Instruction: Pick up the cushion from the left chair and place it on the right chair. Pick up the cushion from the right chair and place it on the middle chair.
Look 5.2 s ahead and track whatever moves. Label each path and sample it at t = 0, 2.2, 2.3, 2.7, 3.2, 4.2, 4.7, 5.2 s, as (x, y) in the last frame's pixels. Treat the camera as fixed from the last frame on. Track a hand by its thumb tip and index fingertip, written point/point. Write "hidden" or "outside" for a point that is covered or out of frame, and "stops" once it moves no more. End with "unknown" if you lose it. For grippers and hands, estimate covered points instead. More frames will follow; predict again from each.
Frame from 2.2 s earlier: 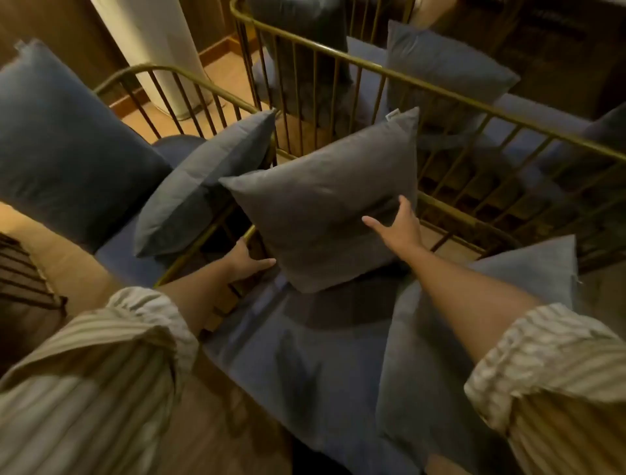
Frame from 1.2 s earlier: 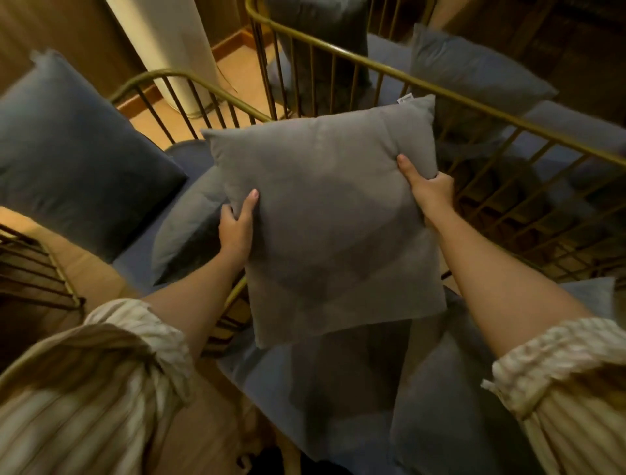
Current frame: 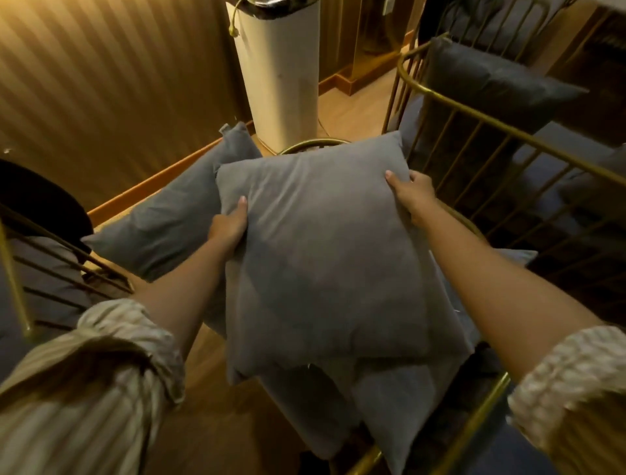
gray square cushion: (328, 255) hidden hidden hidden hidden hidden (325, 238) (325, 238)
left hand: (239, 192)/(221, 219) outside outside outside outside outside outside (399, 409)/(380, 369)
right hand: (388, 169)/(400, 171) outside outside outside outside outside outside outside

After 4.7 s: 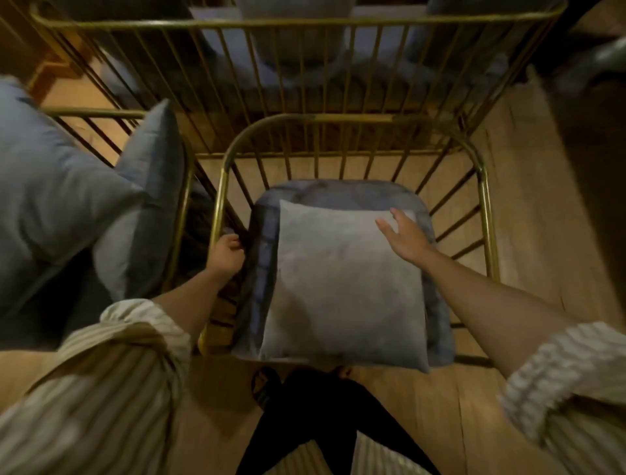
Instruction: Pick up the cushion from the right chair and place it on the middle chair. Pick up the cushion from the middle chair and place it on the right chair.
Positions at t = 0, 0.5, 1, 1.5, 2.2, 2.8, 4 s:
gray square cushion: (54, 196) (54, 196) (54, 196) (57, 218) (119, 147) (327, 84) (357, 142)
left hand: (241, 251)/(243, 239) (9, 245)/outside outside outside outside outside/(211, 40) (305, 138)/(282, 149)
right hand: (379, 217)/(393, 208) (202, 171)/(214, 149) (13, 169)/(43, 147) outside/(55, 131) (81, 22)/(158, 80) outside/(432, 30) (411, 136)/(436, 128)

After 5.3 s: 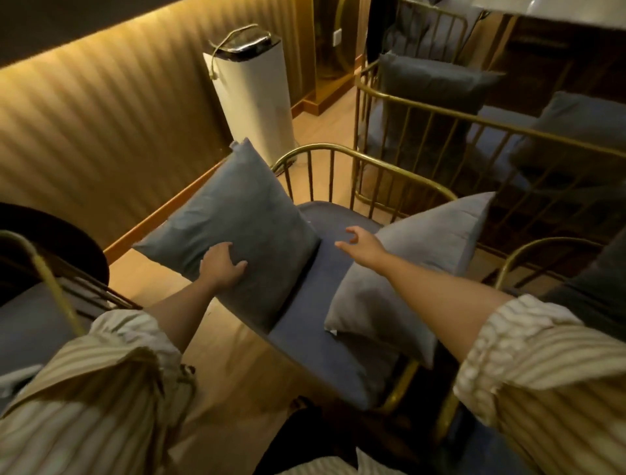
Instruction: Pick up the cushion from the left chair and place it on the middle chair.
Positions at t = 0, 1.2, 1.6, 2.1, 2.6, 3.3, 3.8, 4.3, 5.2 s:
gray square cushion: (240, 230) (254, 239) (294, 225) (446, 231) outside (615, 463) outside stops
left hand: (246, 261)/(230, 247) (217, 186)/(195, 197) (236, 161)/(221, 180) (395, 161)/(361, 178) outside/(559, 303) outside/(554, 384) (529, 353)/(501, 315) (362, 285)/(343, 269) (356, 258)/(365, 273)
right hand: (335, 241)/(347, 229) (296, 244)/(296, 262) (362, 199)/(367, 218) (611, 214)/(580, 229) outside outside outside (437, 276)/(464, 274) (416, 261)/(463, 275)

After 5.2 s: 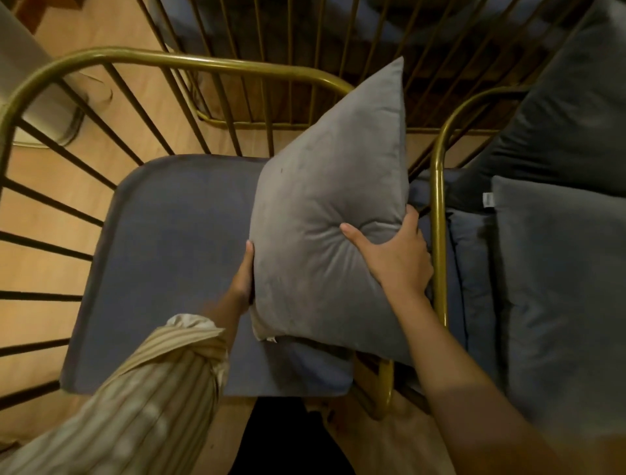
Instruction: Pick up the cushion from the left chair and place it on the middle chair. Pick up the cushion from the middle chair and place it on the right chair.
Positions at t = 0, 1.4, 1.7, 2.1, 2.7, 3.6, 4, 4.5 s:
gray square cushion: (567, 304) (567, 304) (567, 304) (567, 304) (563, 295) (548, 274) (440, 196) (251, 87)
gray square cushion: (333, 225) (212, 300) stops
left hand: (250, 239)/(272, 247) (152, 335)/(126, 309) (178, 324)/(120, 281) (366, 358)/(350, 276) (606, 320)/(550, 259) outside/(513, 210) (446, 99)/(345, 138) outside
right hand: (342, 223)/(404, 206) (275, 317)/(309, 296) (281, 310)/(316, 284) (455, 358)/(494, 323) outside outside outside (432, 61)/(434, 66)

